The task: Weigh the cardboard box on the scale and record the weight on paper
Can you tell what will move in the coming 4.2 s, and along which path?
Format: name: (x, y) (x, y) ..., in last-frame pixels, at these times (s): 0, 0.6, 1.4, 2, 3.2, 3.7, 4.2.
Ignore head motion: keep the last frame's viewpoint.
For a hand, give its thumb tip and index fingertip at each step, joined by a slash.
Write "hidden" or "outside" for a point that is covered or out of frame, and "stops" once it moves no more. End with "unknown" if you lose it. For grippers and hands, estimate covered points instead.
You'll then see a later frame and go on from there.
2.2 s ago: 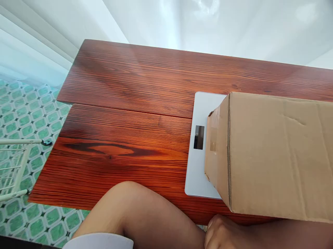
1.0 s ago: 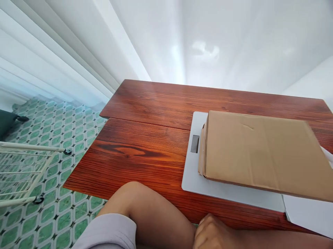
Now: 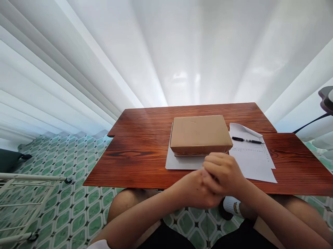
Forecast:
brown cardboard box: (200, 134) (200, 134) (202, 134) (197, 135) (139, 131) (139, 134) (139, 136)
right hand: (204, 168)/(210, 180) (209, 145)/(221, 120) (215, 149)/(225, 127) (208, 150)/(220, 130) (155, 142)/(159, 122) (152, 143)/(156, 127) (152, 144)/(156, 128)

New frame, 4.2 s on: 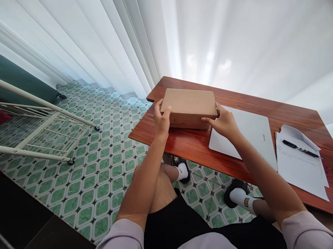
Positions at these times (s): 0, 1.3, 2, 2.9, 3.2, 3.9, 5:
black and silver pen: (301, 149) (301, 149) (301, 149) (301, 149) (301, 149) (301, 147) outside
left hand: (169, 108)/(163, 100) (168, 108)/(158, 94) (240, 153)/(253, 150) (278, 196)/(290, 202) (310, 209)/(322, 215) (300, 203)/(309, 206) (297, 201)/(308, 204)
right hand: (203, 119)/(208, 105) (206, 122)/(217, 101) (263, 137)/(259, 140) (309, 152)/(305, 145) (307, 151)/(302, 144) (300, 149)/(296, 147) (320, 149)/(306, 155)

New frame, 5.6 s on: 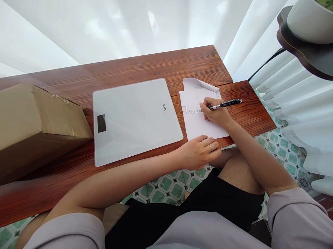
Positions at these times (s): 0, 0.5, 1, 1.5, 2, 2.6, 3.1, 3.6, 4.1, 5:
black and silver pen: (222, 105) (221, 105) (223, 105) (222, 105) (223, 104) (223, 110) (208, 113) stops
left hand: (209, 156)/(217, 152) (209, 156)/(217, 152) (209, 155)/(216, 152) (209, 155)/(216, 152) (209, 155)/(216, 151) (210, 155)/(216, 151) (210, 155)/(216, 151) (213, 158)/(216, 154) (145, 153)/(150, 147) outside
right hand: (200, 104)/(207, 112) (200, 105)/(207, 112) (200, 104)/(208, 112) (199, 104)/(208, 112) (200, 105)/(208, 112) (206, 98)/(209, 100) (210, 102)/(201, 102) (205, 97)/(197, 95) (187, 101)/(184, 105) (29, 120)/(38, 115)

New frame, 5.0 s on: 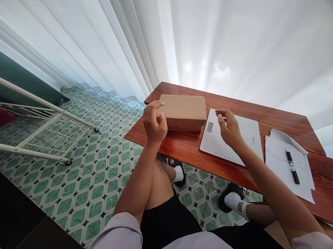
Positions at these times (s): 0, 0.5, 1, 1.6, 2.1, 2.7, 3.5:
brown cardboard box: (182, 112) (182, 112) (182, 112) (181, 110) (195, 105) (237, 115) (252, 127)
left hand: (161, 114)/(164, 105) (151, 110)/(150, 103) (160, 113)/(156, 104) (154, 113)/(155, 105) (166, 111)/(167, 98) (205, 122)/(207, 106) (217, 135)/(224, 121)
right hand: (220, 115)/(215, 113) (206, 110)/(206, 105) (202, 113)/(199, 107) (202, 114)/(200, 106) (221, 113)/(218, 103) (274, 127)/(262, 116) (291, 144)/(281, 130)

